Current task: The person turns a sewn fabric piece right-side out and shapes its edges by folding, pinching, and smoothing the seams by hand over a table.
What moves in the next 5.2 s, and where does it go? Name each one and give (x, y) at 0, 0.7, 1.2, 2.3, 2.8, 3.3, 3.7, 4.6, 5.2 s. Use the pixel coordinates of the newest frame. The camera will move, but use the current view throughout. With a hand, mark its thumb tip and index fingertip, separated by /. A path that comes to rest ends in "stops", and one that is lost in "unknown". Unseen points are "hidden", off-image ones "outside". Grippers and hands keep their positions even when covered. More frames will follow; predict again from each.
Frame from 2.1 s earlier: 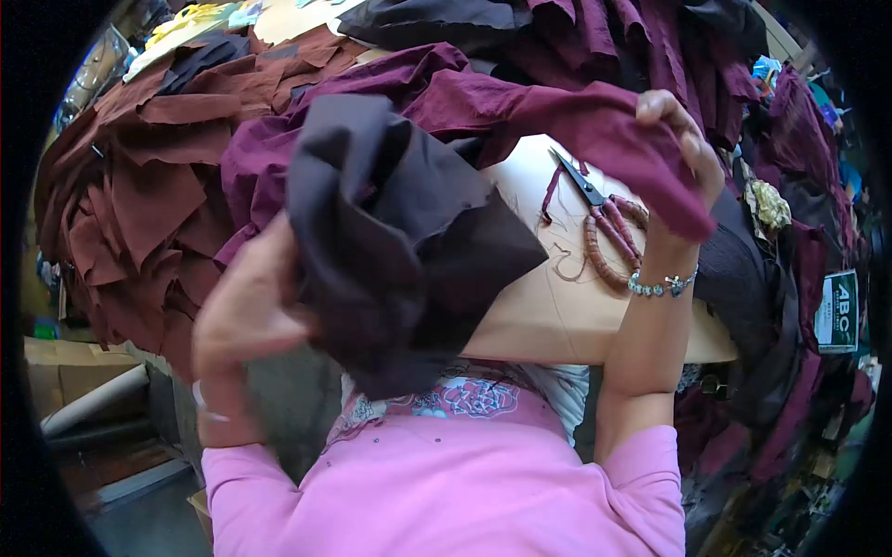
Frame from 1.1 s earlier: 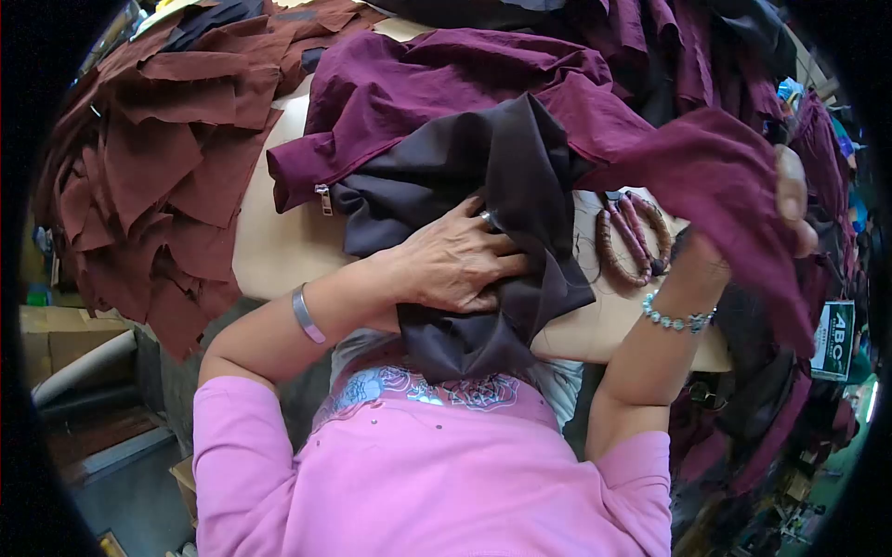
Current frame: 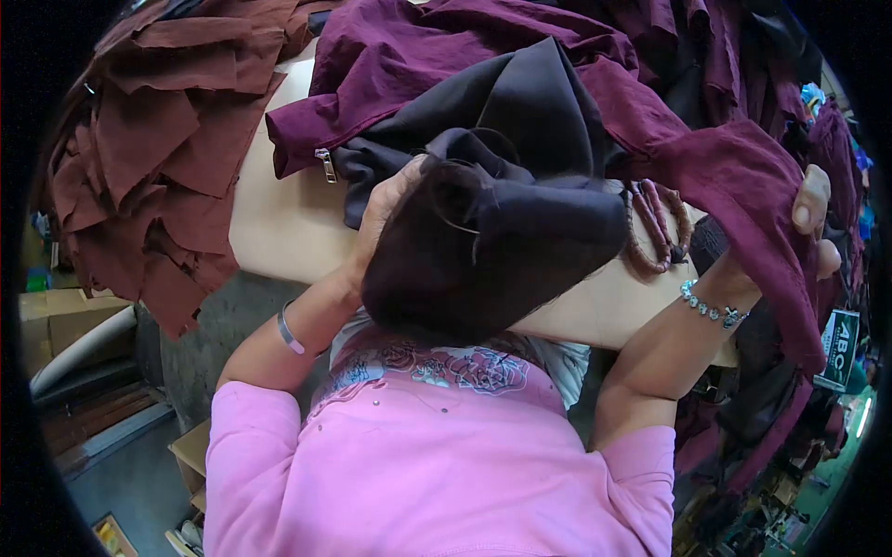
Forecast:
maroon fabric bag with dark lining: (481, 132) (466, 121) (449, 92) (450, 94) (450, 75) (456, 82) (462, 105) (442, 120) (441, 123)
left hand: (447, 190)/(464, 180) (475, 253)/(472, 237) (498, 159)/(476, 138) (478, 137)/(459, 87) (467, 73)/(464, 63) (491, 175)/(482, 127) (548, 372)/(556, 307) (347, 190)/(381, 137) (369, 209)/(392, 189)
right hand: (838, 263)/(801, 207) (576, 114)/(575, 112) (527, 122)/(553, 110) (587, 129)/(582, 98) (585, 127)/(576, 105) (579, 125)/(581, 103) (580, 117)/(580, 100) (568, 168)/(571, 145) (548, 184)/(546, 173)

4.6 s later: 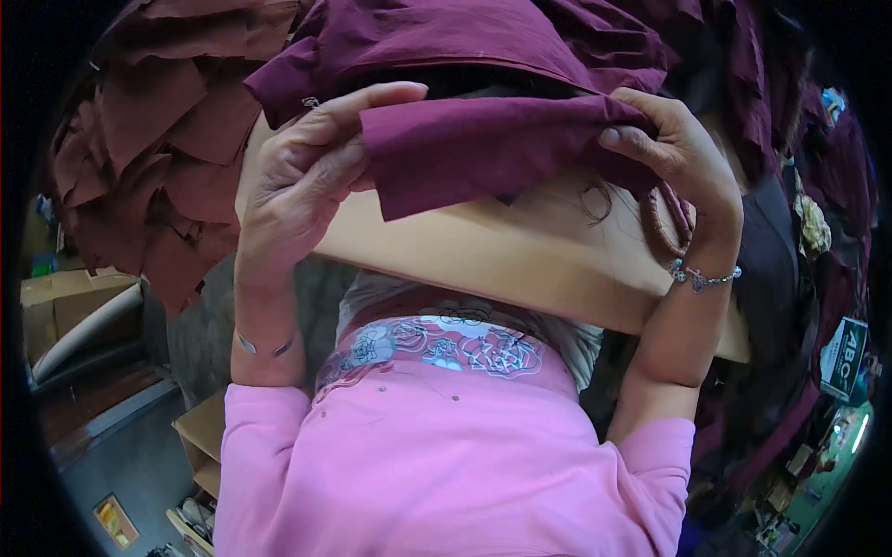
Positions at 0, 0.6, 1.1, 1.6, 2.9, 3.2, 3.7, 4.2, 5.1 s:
maroon fabric bag with dark lining: (467, 77) (466, 81) (469, 94) (461, 74) (436, 58) (426, 60) (444, 52) (471, 61) (468, 79)
left hand: (362, 142)/(401, 89) (385, 165)/(412, 143) (355, 126)/(346, 111) (435, 84)/(455, 70) (420, 105)/(393, 56) (301, 59)/(329, 21) (300, 52)/(310, 68) (342, 56)/(336, 58) (396, 97)/(389, 91)
right hand: (598, 137)/(599, 116) (575, 153)/(573, 143) (536, 178)/(529, 153) (520, 138)/(535, 107) (498, 128)/(531, 106) (492, 141)/(533, 119) (515, 116)/(553, 115) (513, 125)/(538, 119) (479, 153)/(490, 140)

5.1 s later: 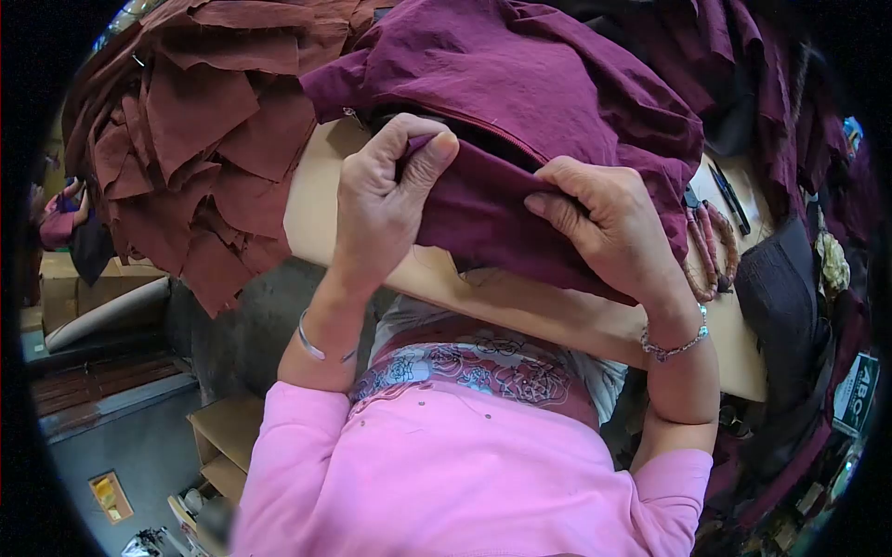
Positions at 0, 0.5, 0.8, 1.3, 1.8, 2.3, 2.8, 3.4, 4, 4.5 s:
maroon fabric bag with dark lining: (523, 132) (518, 136) (503, 137) (498, 137) (498, 123) (511, 112) (500, 102) (536, 98) (553, 121) (554, 114)
left hand: (457, 145)/(449, 138) (437, 206)/(447, 194) (421, 238)/(434, 224) (427, 226)/(415, 218) (427, 233)/(429, 212) (323, 86)/(326, 57) (288, 69)/(299, 45) (454, 12)/outside (519, 72)/(569, 47) (457, 156)/(533, 86)
right hand: (529, 203)/(539, 190) (518, 220)/(509, 198) (510, 258)/(505, 240) (510, 243)/(506, 231) (483, 244)/(477, 221) (496, 230)/(489, 212) (521, 189)/(513, 160) (609, 142)/(592, 86) (554, 102)/(522, 65) (505, 135)/(502, 115)

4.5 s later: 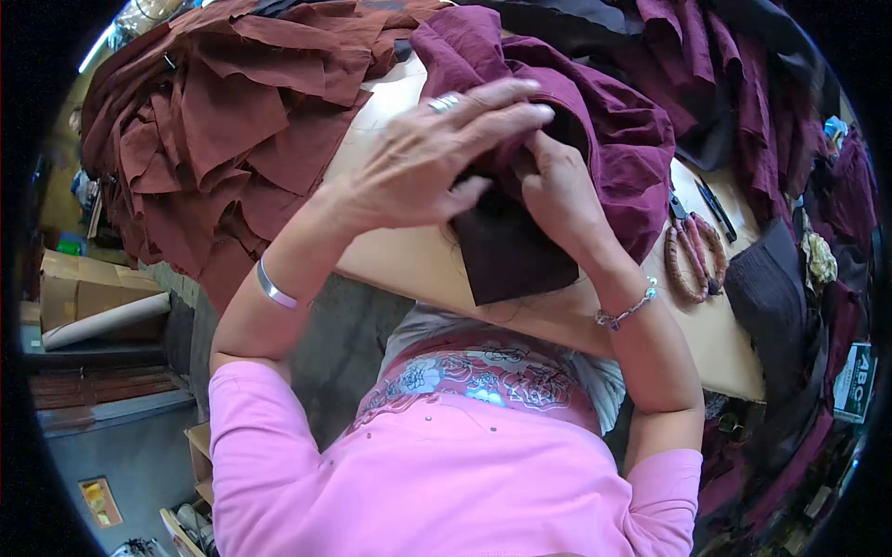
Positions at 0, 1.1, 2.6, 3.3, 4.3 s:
maroon fabric bag with dark lining: (557, 139) (539, 167) (525, 164) (522, 161) (527, 149)
left hand: (479, 173)/(543, 115) (517, 157)/(569, 118) (520, 157)/(556, 138) (522, 153)/(549, 133) (478, 77)/(500, 57)
right hand: (516, 158)/(513, 141) (570, 163)/(579, 129) (559, 193)/(557, 185) (546, 178)/(542, 163) (617, 251)/(642, 252)

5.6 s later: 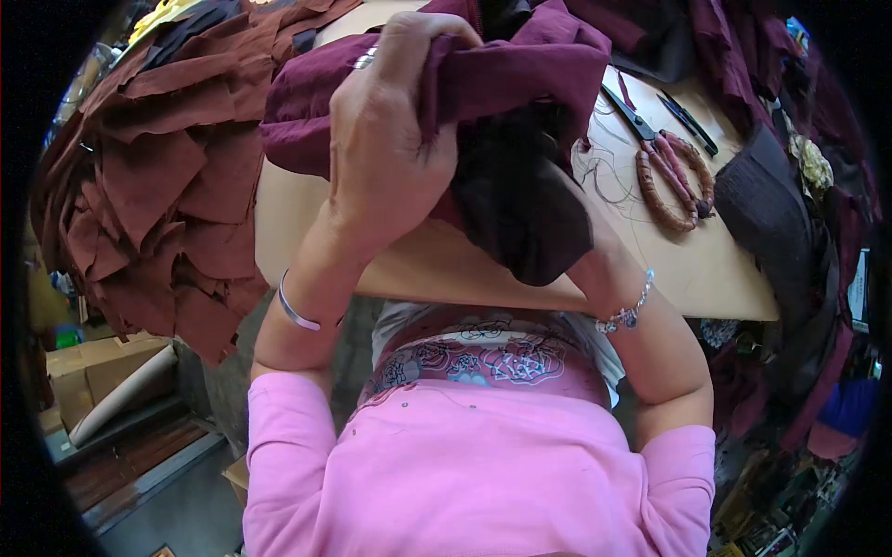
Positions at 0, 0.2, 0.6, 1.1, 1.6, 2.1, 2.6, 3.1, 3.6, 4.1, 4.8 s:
maroon fabric bag with dark lining: (467, 111) (481, 95) (471, 118) (505, 108) (525, 99) (499, 66) (517, 60) (494, 42) (522, 52) (490, 80) (530, 2)
left hand: (450, 89)/(473, 35) (372, 70)/(383, 22) (427, 68)/(435, 19) (447, 47)/outside (475, 43)/(426, 10) (422, 42)/outside (417, 38)/outside (363, 39)/(338, 2) (337, 40)/(299, 25) (306, 3)/(290, 20) (576, 87)/(549, 34)
right hand: (476, 171)/(461, 120) (559, 147)/(546, 96) (484, 198)/(469, 147) (515, 164)/(502, 119) (504, 134)/(492, 91) (490, 98)/(473, 61) (507, 77)/(491, 52) (513, 90)/(486, 69) (583, 76)/(554, 55) (572, 112)/(544, 93) (504, 33)/(471, 18)

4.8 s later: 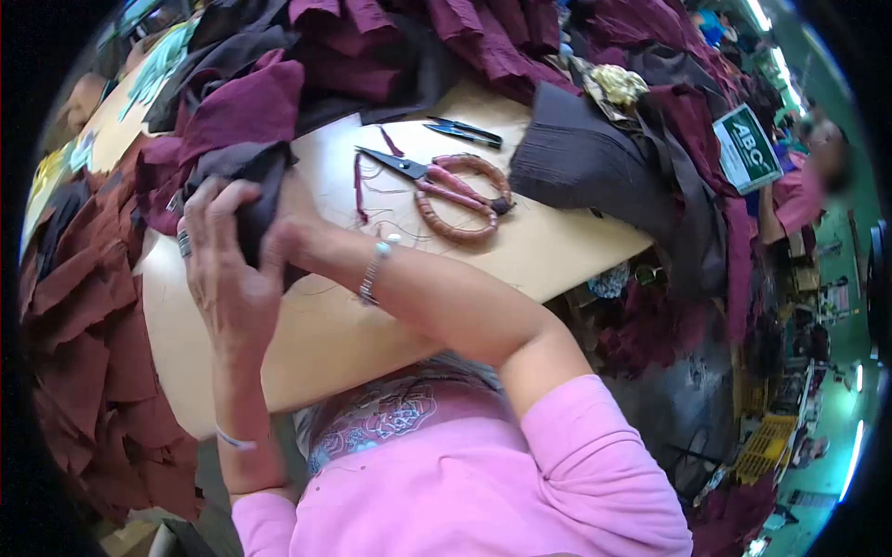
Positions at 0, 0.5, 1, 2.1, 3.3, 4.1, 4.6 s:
maroon fabric bag with dark lining: (237, 153) (225, 187) (213, 219) (184, 220) (121, 227) (119, 256) (163, 228)
left hand: (282, 213)/(246, 186) (118, 195)/(120, 194) (266, 205)/(257, 169) (262, 245)/(246, 208) (62, 306)/(62, 268) (61, 307)/(63, 258) (61, 204)/(75, 169)
right hand: (238, 184)/(216, 181) (239, 235)/(241, 239) (275, 259)/(275, 254) (148, 205)/(144, 210) (254, 107)/(240, 102) (194, 262)/(196, 271) (297, 120)/(273, 137)

